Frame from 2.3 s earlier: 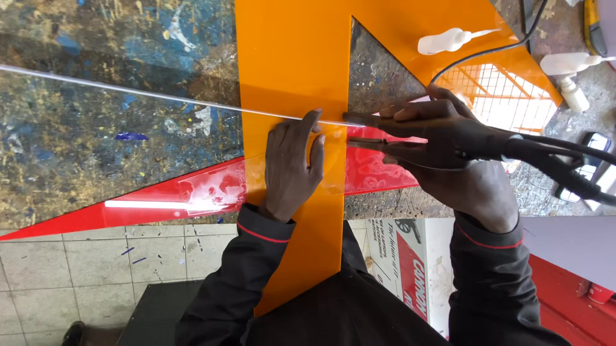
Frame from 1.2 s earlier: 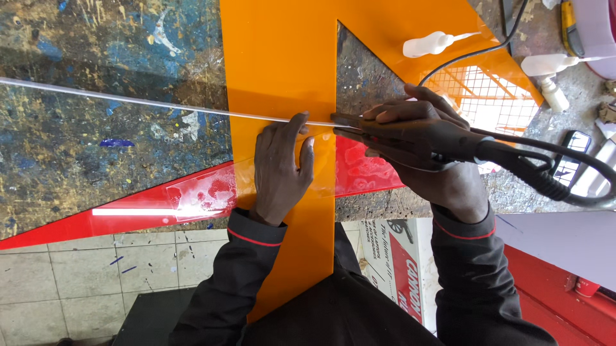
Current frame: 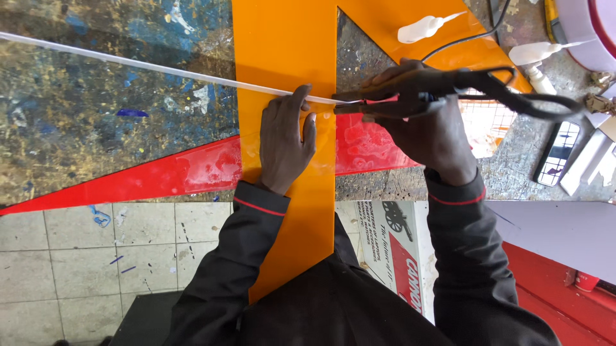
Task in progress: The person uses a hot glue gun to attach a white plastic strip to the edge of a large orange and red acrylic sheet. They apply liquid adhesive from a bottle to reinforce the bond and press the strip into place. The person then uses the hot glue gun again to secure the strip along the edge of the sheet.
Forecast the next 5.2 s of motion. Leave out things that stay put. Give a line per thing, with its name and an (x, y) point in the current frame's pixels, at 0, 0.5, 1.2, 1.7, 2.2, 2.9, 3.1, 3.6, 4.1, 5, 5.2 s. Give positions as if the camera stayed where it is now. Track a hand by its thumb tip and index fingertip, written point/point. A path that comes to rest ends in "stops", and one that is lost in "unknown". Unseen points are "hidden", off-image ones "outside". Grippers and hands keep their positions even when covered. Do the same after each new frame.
black corded hair straightener: (414, 94) (398, 81) (377, 78) (376, 75) (382, 74) (379, 75) (377, 73) (367, 69) (381, 79) (370, 68) (369, 67)
long white plastic strip: (197, 77) (171, 81) (180, 102) (116, 93) (128, 96) (160, 107) (161, 104) (170, 86) (166, 75) (166, 81) (166, 81)
left hand: (310, 115)/(308, 88) (334, 124)/(340, 99) (338, 119)/(343, 89) (327, 121)/(339, 90) (307, 117)/(308, 92) (310, 116)/(316, 105) (306, 112)/(311, 102) (294, 113)/(286, 86) (300, 113)/(294, 84) (304, 114)/(301, 86) (305, 115)/(303, 87)
right hand: (361, 112)/(372, 87) (364, 112)/(370, 101) (367, 113)/(386, 71) (366, 111)/(384, 81) (368, 110)/(385, 88) (366, 114)/(383, 91) (365, 112)/(381, 87) (359, 108)/(374, 76) (368, 115)/(381, 90) (361, 108)/(373, 79) (360, 108)/(372, 77)

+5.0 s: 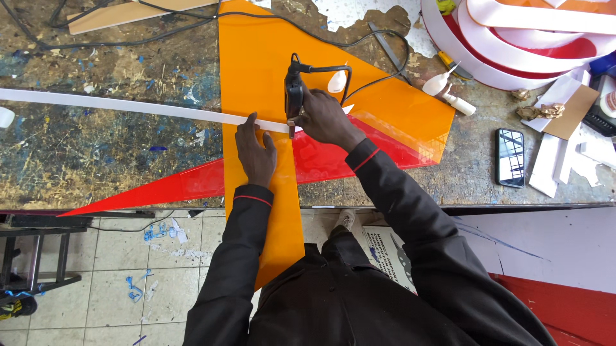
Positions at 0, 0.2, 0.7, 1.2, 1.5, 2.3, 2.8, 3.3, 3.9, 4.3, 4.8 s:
left hand: (263, 133)/(255, 111) (264, 133)/(255, 112) (264, 133)/(257, 115) (265, 134)/(258, 115) (266, 135)/(256, 112) (269, 133)/(265, 115) (305, 112)/(290, 83) (306, 113)/(293, 89) (304, 112)/(291, 90) (307, 113)/(290, 96) (307, 113)/(290, 97)
right hand: (296, 121)/(298, 100) (296, 121)/(297, 100) (296, 121)/(297, 101) (293, 122)/(298, 101) (295, 124)/(298, 102) (296, 121)/(298, 104) (297, 120)/(299, 104) (301, 119)/(302, 83) (295, 126)/(295, 83) (295, 121)/(295, 91) (295, 120)/(296, 89)

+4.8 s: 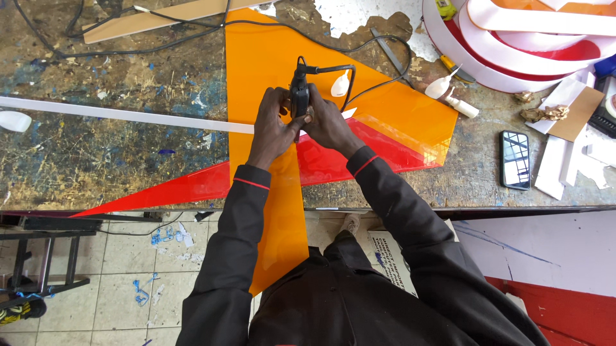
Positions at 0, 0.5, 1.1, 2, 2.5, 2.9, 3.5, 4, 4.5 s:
long white plastic strip: (175, 120) (176, 122) (184, 124) stops
left hand: (311, 117)/(294, 101) (295, 126)/(282, 113) (276, 140)/(273, 145) stops

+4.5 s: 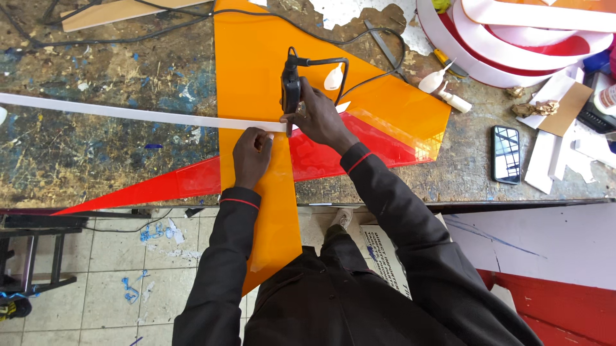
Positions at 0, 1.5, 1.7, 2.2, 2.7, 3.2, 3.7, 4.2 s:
long white plastic strip: (173, 118) (160, 116) (159, 117) (165, 117) (171, 117) (171, 117) (159, 118) (150, 115)

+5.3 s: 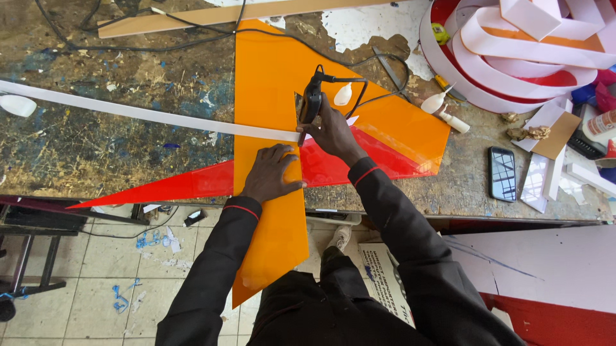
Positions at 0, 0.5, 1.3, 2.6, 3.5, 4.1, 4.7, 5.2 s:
black corded hair straightener: (311, 104) (312, 107) (447, 137) (457, 156) stops
long white plastic strip: (178, 120) (190, 122) (233, 130) (202, 122) (183, 139) (182, 139) (215, 138) (227, 134)
orange and red acrylic sheet: (288, 125) (288, 125) (288, 125) (295, 132) (301, 167) (299, 168) (325, 165) (337, 156)
left hand: (303, 184)/(296, 160) (305, 185)/(296, 161) (309, 188)/(299, 164) (269, 198)/(264, 165) (286, 226)/(270, 202) (292, 227)/(284, 215) (326, 218)/(324, 213) (335, 188)/(337, 178)
right hand: (300, 128)/(310, 106) (303, 132)/(313, 105) (458, 135)/(451, 132) (335, 220)/(339, 203) (319, 223)/(328, 214) (344, 206)/(343, 195) (352, 240)/(348, 198) (396, 215)/(377, 183)

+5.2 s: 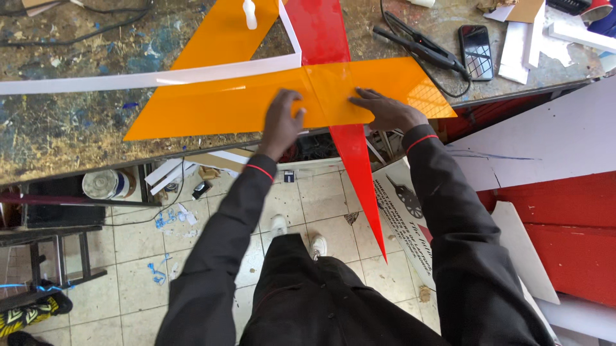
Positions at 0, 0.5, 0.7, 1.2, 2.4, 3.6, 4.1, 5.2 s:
long white plastic strip: (178, 76) (224, 88) (232, 74) (244, 26) (235, 25) (236, 21) (236, 22) (235, 28)
left hand: (303, 110)/(302, 98) (287, 90)/(287, 89) (283, 91)/(287, 88) (285, 73)/(287, 73) (301, 73)/(302, 73) (302, 79)/(299, 76) stops
right hand: (373, 125)/(348, 98) (314, 88)/(315, 82) (314, 88)/(314, 84) (314, 73)/(312, 73) (313, 64)/(312, 60) (306, 62)/(307, 59) (308, 66)/(310, 64) (309, 68)/(312, 66)

